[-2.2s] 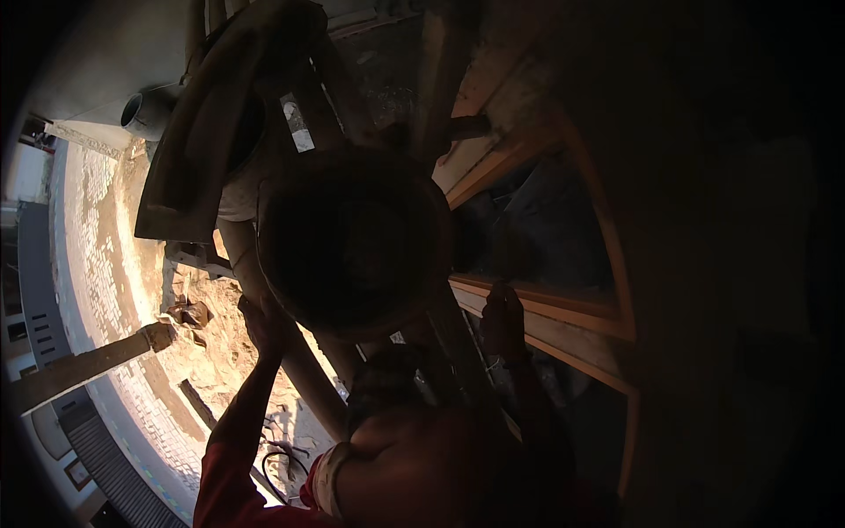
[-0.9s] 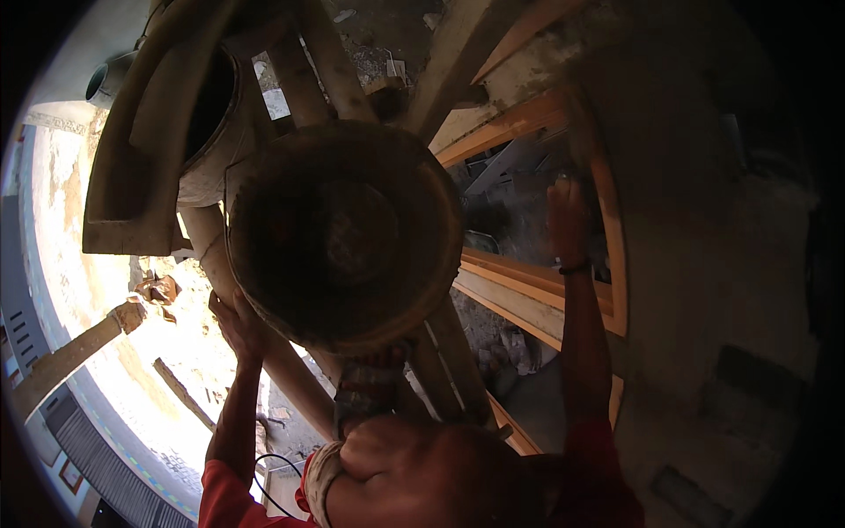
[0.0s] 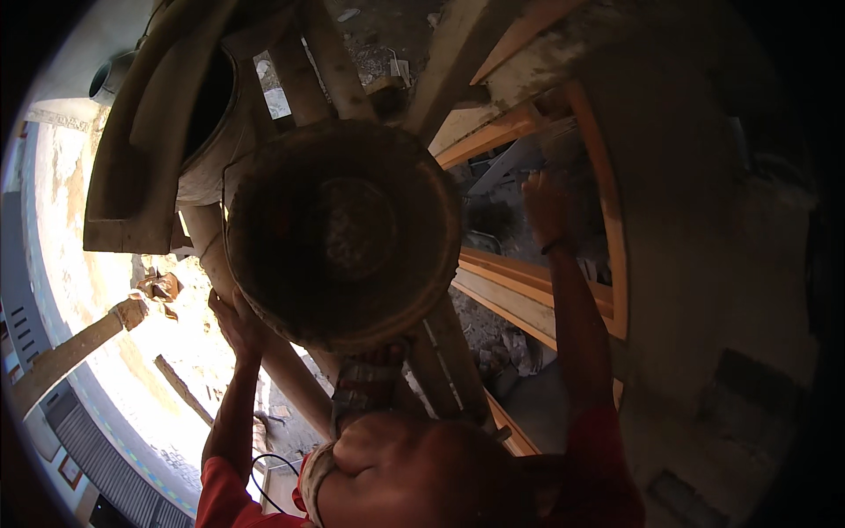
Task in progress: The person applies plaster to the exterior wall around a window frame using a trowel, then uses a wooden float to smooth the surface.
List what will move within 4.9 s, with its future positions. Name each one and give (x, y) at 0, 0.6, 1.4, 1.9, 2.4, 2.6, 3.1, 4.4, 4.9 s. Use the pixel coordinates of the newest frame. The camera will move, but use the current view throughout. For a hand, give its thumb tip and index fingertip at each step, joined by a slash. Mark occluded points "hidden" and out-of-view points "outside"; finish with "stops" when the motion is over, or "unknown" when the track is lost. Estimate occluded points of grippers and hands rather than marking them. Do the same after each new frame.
metal trowel with wooden handle: (544, 166) (526, 163) (526, 162) (503, 174) (529, 195) (552, 178) (539, 176) (527, 155) (548, 192)
right hand: (528, 184)/(536, 176) (505, 186)/(516, 180) (501, 188)/(508, 189) (487, 195)/(495, 191) (512, 214)/(513, 212) (530, 193)/(534, 189) (512, 192)/(522, 188) (534, 161)/(519, 156) (527, 205)/(533, 200)

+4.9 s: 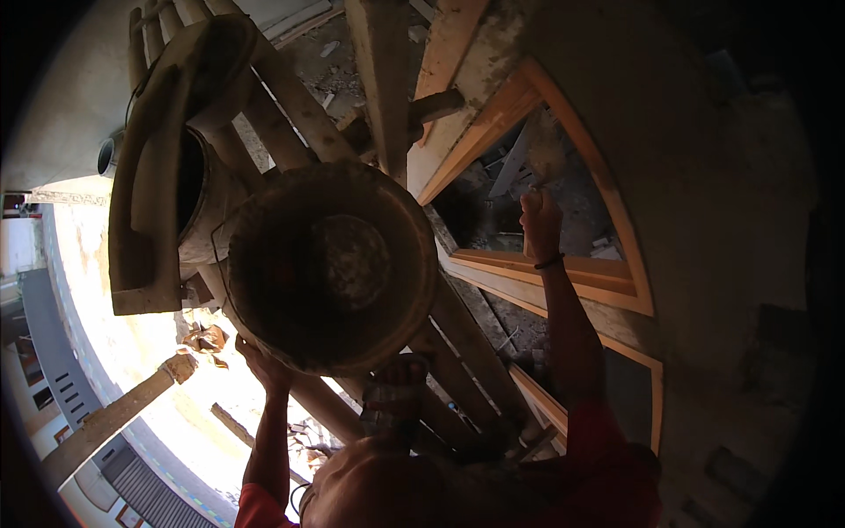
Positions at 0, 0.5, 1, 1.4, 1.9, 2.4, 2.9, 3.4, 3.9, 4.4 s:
metal trowel with wooden handle: (541, 178) (533, 166) (518, 174) (480, 163) (490, 145) (492, 139) (536, 168) (530, 146) (533, 139) (538, 135)
right hand: (523, 197)/(529, 191) (513, 186)/(521, 183) (508, 194)/(501, 194) (489, 175)/(473, 178) (494, 151)/(478, 151) (499, 147)/(480, 148) (513, 193)/(523, 184) (500, 169)/(509, 166) (511, 163)/(515, 164) (514, 161)/(521, 155)

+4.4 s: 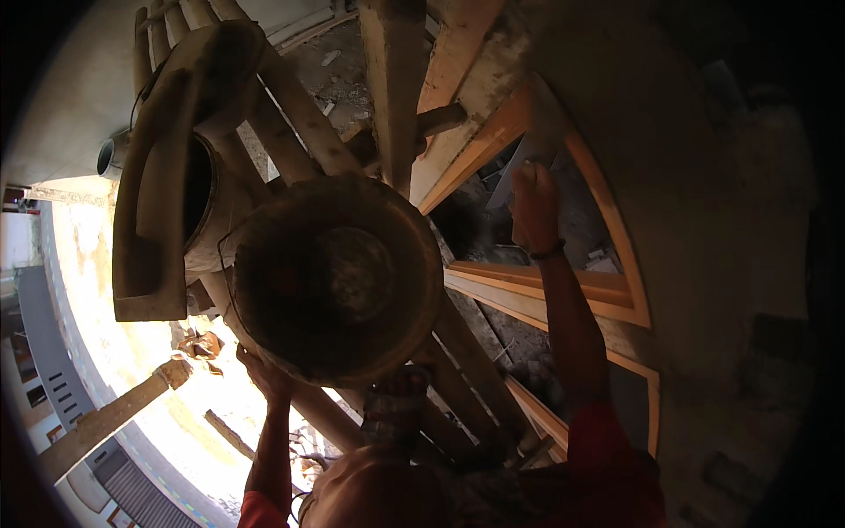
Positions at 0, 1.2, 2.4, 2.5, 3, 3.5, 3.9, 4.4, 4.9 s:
metal trowel with wooden handle: (539, 150) (538, 152) (557, 199) (553, 190) (548, 169) (550, 177) (548, 163) (537, 151) (535, 151)
right hand: (515, 176)/(521, 170) (516, 178)/(521, 181) (535, 223)/(537, 215) (532, 212)/(531, 207) (525, 197)/(525, 189) (527, 196)/(529, 190) (523, 188)/(525, 186) (514, 174)/(517, 171) (513, 177)/(517, 172)

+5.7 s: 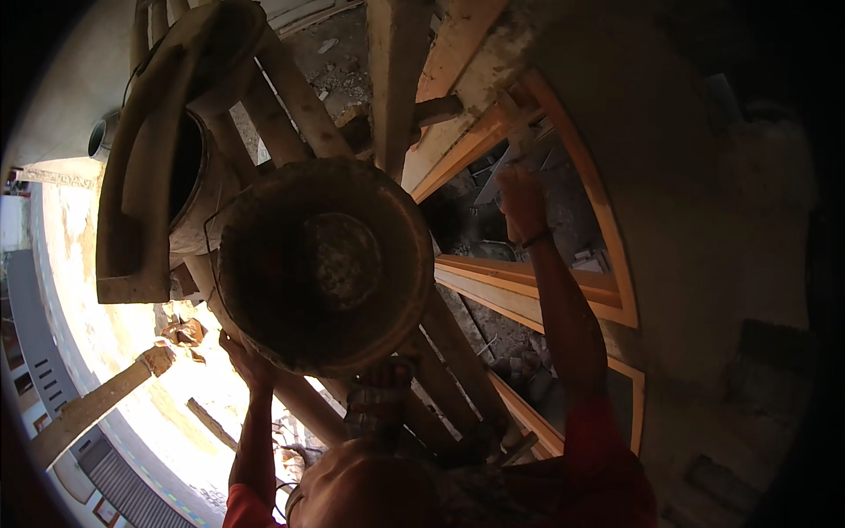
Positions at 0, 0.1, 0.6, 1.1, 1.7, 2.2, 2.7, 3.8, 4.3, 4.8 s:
metal trowel with wooden handle: (518, 150) (520, 161) (507, 195) (542, 172) (582, 265) (518, 191) (517, 252) (477, 284) (488, 276) (439, 329)
left hand: (248, 333)/(228, 325) (248, 333)/(228, 325) (248, 332)/(225, 325) (249, 334)/(225, 324) (265, 335)/(227, 323) (244, 318)/(225, 322) (253, 317)/(232, 319) (252, 315)/(237, 322) (249, 316)/(234, 323) (245, 319)/(232, 325)
right hand: (502, 178)/(508, 177) (503, 188)/(508, 187) (496, 218)/(502, 216) (517, 196)/(524, 191) (550, 285)/(554, 276) (499, 220)/(499, 219) (539, 274)/(513, 274) (489, 309)/(463, 293) (492, 303)/(476, 283) (485, 347)/(473, 331)

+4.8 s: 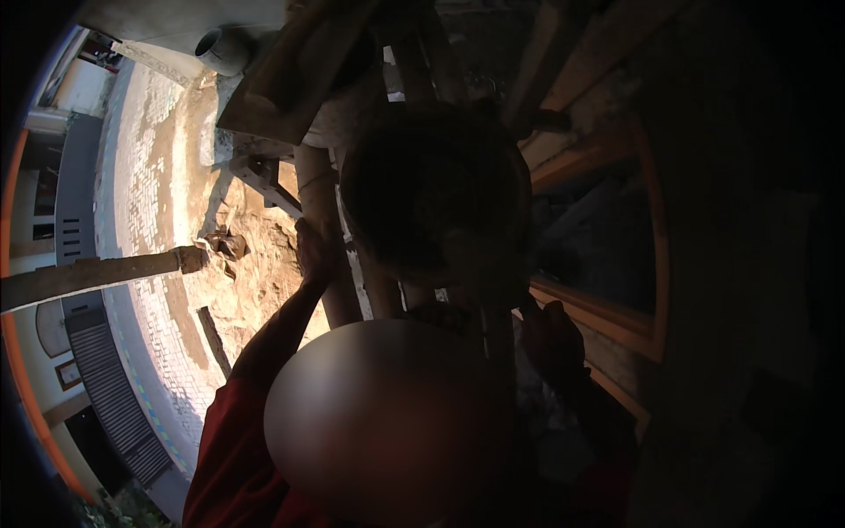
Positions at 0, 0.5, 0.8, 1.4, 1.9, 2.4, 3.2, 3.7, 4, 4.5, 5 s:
metal trowel with wooden handle: (502, 288) (581, 305) (526, 264) (520, 309) (578, 320) (544, 230) (618, 303) (639, 321) (639, 313) (638, 309) (635, 283)
left hand: (328, 220)/(310, 224) (327, 220)/(305, 223) (315, 215)/(291, 211) (362, 202)/(362, 184) (349, 201)/(355, 184) (351, 206)/(351, 181) (314, 224)/(292, 212) (328, 233)/(298, 217) stops
right hand: (533, 320)/(529, 300) (573, 362)/(574, 340) (544, 298)/(533, 308) (537, 350)/(533, 347) (575, 367)/(576, 347) (562, 263)/(559, 241) (591, 327)/(593, 319) (609, 332)/(612, 329) (611, 322)/(613, 319) (611, 315)/(612, 310) (611, 296)/(612, 290)

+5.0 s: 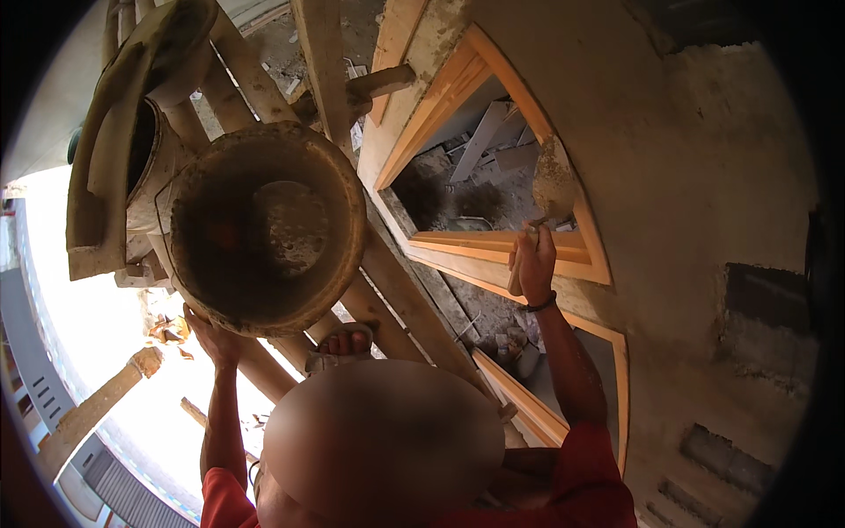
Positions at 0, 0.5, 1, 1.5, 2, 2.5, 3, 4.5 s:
metal trowel with wooden handle: (547, 211) (552, 211) (547, 194) (491, 189) (478, 198) (452, 215) (494, 254) (577, 218)
left hand: (218, 306)/(189, 300) (218, 305)/(188, 299) (218, 306)/(189, 301) (218, 299)/(189, 302) (227, 292)/(197, 295) (226, 289)/(193, 295) (226, 289)/(191, 294) (222, 302)/(192, 304)
right hand: (524, 237)/(524, 229) (526, 233)/(527, 225) (520, 213)/(521, 208) (489, 212)/(493, 204) (465, 240)/(465, 212) (449, 253)/(442, 226) (513, 305)/(512, 288) (552, 252)/(565, 235)

